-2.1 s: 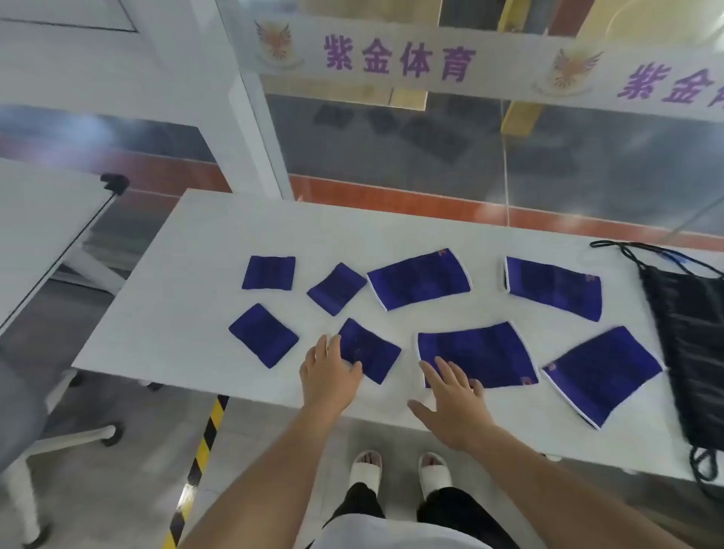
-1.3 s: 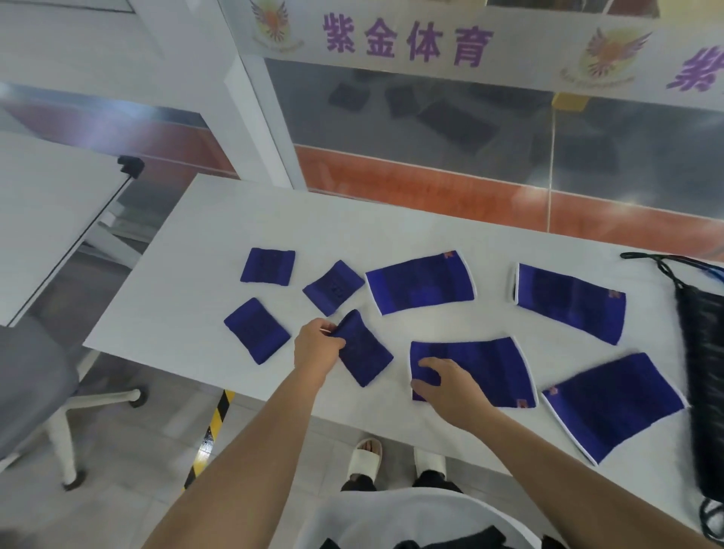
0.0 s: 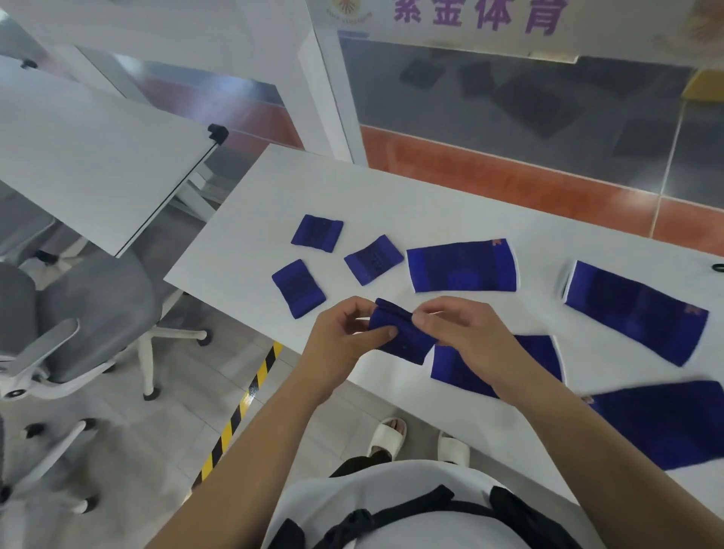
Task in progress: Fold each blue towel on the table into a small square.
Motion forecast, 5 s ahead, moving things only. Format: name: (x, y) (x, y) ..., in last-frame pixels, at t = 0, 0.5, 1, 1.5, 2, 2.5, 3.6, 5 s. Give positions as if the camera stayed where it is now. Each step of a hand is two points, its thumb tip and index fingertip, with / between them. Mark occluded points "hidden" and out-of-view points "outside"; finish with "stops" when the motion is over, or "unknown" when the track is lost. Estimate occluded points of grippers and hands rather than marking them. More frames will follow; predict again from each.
small blue towel: (403, 332) (403, 351) (372, 352) stops
small blue towel: (299, 288) (299, 288) (299, 288) (299, 288) (299, 288) (299, 288) (360, 299) (374, 335)
left hand: (393, 331)/(386, 314) (398, 345)/(391, 310) (359, 346)/(367, 335) (360, 355)/(372, 332) (357, 355)/(371, 325) (286, 276)/(278, 255) (324, 285)/(333, 274) (344, 332)/(358, 318)
right hand: (417, 313)/(411, 317) (412, 338)/(407, 336) (380, 357)/(381, 345) (373, 361)/(383, 342) (372, 368)/(386, 347) (343, 343)/(360, 327) (380, 312)/(383, 303) (388, 339)/(390, 329)

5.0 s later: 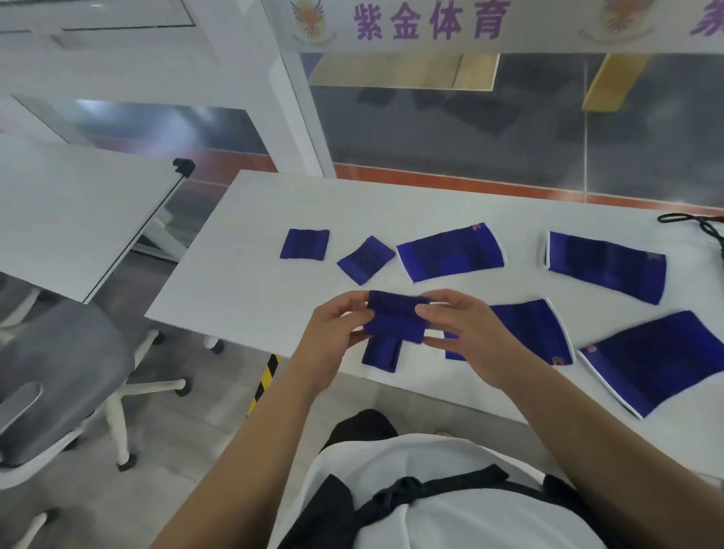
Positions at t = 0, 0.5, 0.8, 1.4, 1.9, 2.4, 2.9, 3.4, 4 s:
small blue towel: (396, 316) (380, 352) (375, 346) (378, 341) (383, 343) stops
small blue towel: (366, 260) (366, 260) (366, 260) (366, 260) (366, 260) (366, 260) (357, 274) (352, 282) (391, 278)
left hand: (370, 314)/(381, 298) (367, 349)/(368, 324) (363, 339)/(361, 322) (371, 337)/(374, 315) (372, 362)/(380, 327) (362, 308)/(368, 286) (344, 281)/(344, 272) (336, 254)/(343, 231) (367, 265)/(366, 247)
right hand: (417, 309)/(415, 302) (390, 362)/(397, 351) (384, 355)/(383, 344) (384, 345)/(390, 333) (381, 358)/(385, 329) (378, 359)/(383, 331) (385, 332)/(401, 321) (364, 269)/(368, 257) (412, 279)/(415, 268)

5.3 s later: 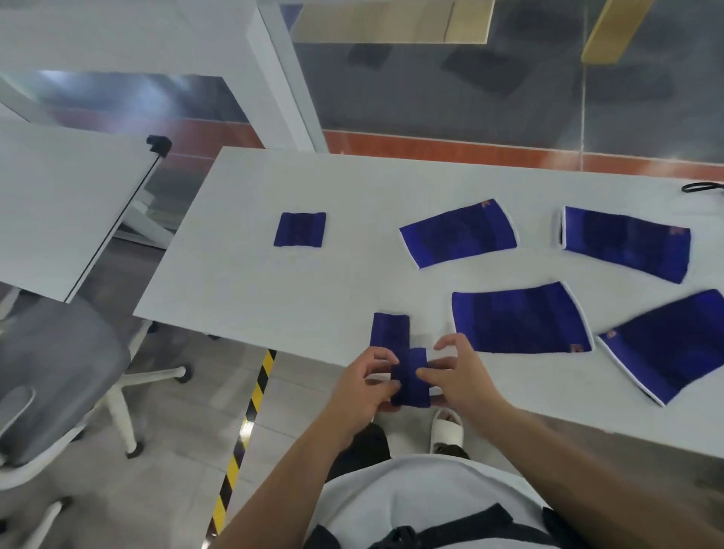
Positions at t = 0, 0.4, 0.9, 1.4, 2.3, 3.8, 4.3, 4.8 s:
small blue towel: (409, 377) (386, 335) (383, 331) (389, 333) stops
small blue towel: (301, 229) (301, 229) (301, 229) (301, 229) (301, 229) (429, 264) (437, 329) (409, 380)
left hand: (397, 384)/(401, 363) (373, 345)/(380, 321) (372, 337)/(379, 315) (378, 336)/(380, 305) (319, 255)/(315, 223) (386, 261)/(406, 240) (422, 325)/(424, 277) (396, 378)/(396, 355)
right hand: (417, 371)/(428, 353) (399, 341)/(396, 331) (395, 336)/(392, 326) (401, 347)/(400, 332) (384, 309)/(390, 298) (456, 267)/(449, 249) (449, 331)/(450, 299) (422, 368)/(430, 357)

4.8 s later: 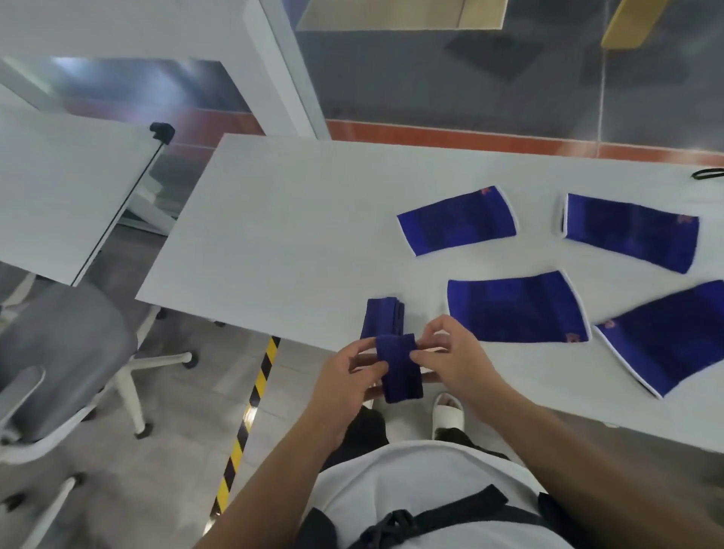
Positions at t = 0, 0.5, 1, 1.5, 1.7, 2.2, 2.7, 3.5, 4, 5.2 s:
small blue towel: (399, 367) (376, 317) (375, 315) (384, 317) stops
large blue towel with white trim: (516, 309) (516, 309) (516, 309) (516, 309) (516, 309) (516, 309) (521, 313) (511, 351) (529, 346) (524, 333)
left hand: (384, 364)/(385, 341) (364, 316)/(367, 302) (364, 304)/(364, 290) (379, 324)/(381, 290) (378, 322)/(381, 288) (393, 306)/(401, 265) (475, 326)/(491, 294) (469, 417)/(490, 391) (514, 373)/(523, 366) (490, 349)/(495, 304)
right hand: (411, 354)/(419, 343) (390, 315)/(385, 307) (387, 314)/(390, 295) (394, 329)/(399, 299) (394, 330)/(399, 299) (420, 327)/(449, 298) (569, 364)/(597, 356) (532, 355)/(507, 330) (559, 386)/(515, 363) (543, 341)/(547, 341)

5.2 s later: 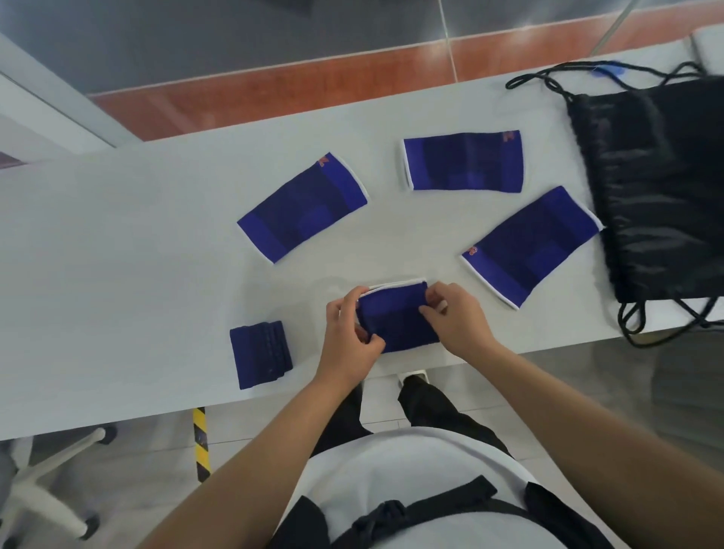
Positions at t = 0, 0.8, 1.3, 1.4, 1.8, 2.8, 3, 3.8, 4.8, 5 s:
large blue towel with white trim: (532, 246) (532, 246) (532, 246) (532, 246) (531, 238) (492, 285) (489, 280) (488, 268) (506, 288) (498, 289)
left hand: (379, 337)/(369, 290) (395, 330)/(379, 289) (403, 329)/(386, 284) (404, 326)/(387, 281) (416, 361)/(413, 321) (450, 287)/(427, 248) (442, 281)/(446, 266) (474, 268)/(474, 241) (515, 279)/(523, 264) (499, 282)/(504, 244)
right hand: (424, 307)/(427, 305) (410, 328)/(407, 291) (410, 326)/(406, 284) (425, 316)/(426, 271) (499, 278)/(507, 243) (504, 336)/(499, 296) (500, 327)/(498, 295) (473, 317)/(460, 277) (538, 339)/(532, 293) (524, 343)/(523, 293)

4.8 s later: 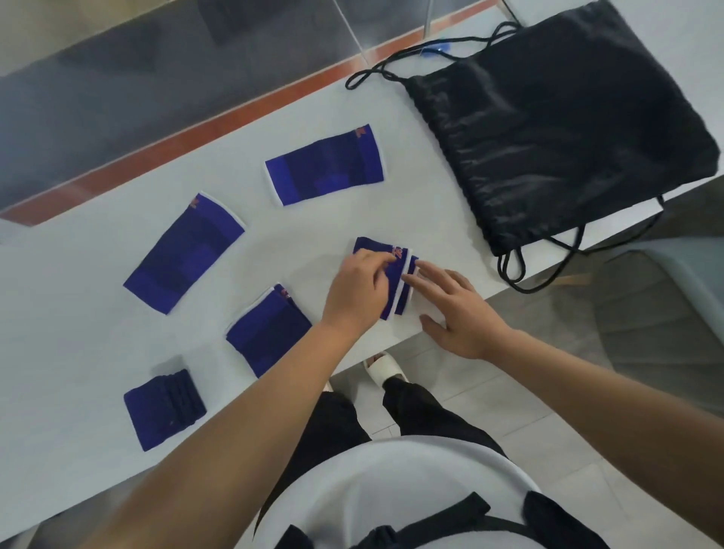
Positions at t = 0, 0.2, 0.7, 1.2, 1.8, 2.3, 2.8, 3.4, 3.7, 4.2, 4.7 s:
large blue towel with white trim: (387, 276) (383, 279) (390, 279) (385, 279) (353, 305) (271, 391) (256, 343) (261, 330) (262, 329) (258, 328) (251, 333)
left hand: (380, 267)/(388, 250) (375, 273)/(370, 235) (398, 287)/(385, 248) (379, 279)/(369, 242) (348, 310)/(343, 299) (246, 379)/(254, 360) (231, 358)/(228, 337) (226, 339)/(231, 326) (265, 345)/(238, 313) (264, 344)/(238, 306) (159, 291)/(144, 269)
right hand: (421, 316)/(405, 274) (412, 324)/(398, 277) (421, 325)/(408, 278) (412, 317)/(405, 272) (374, 299)/(367, 260) (291, 367)/(276, 359) (295, 329)/(285, 324) (299, 318)/(288, 308) (270, 332)/(262, 298) (261, 332)/(262, 294) (263, 335)/(265, 297)

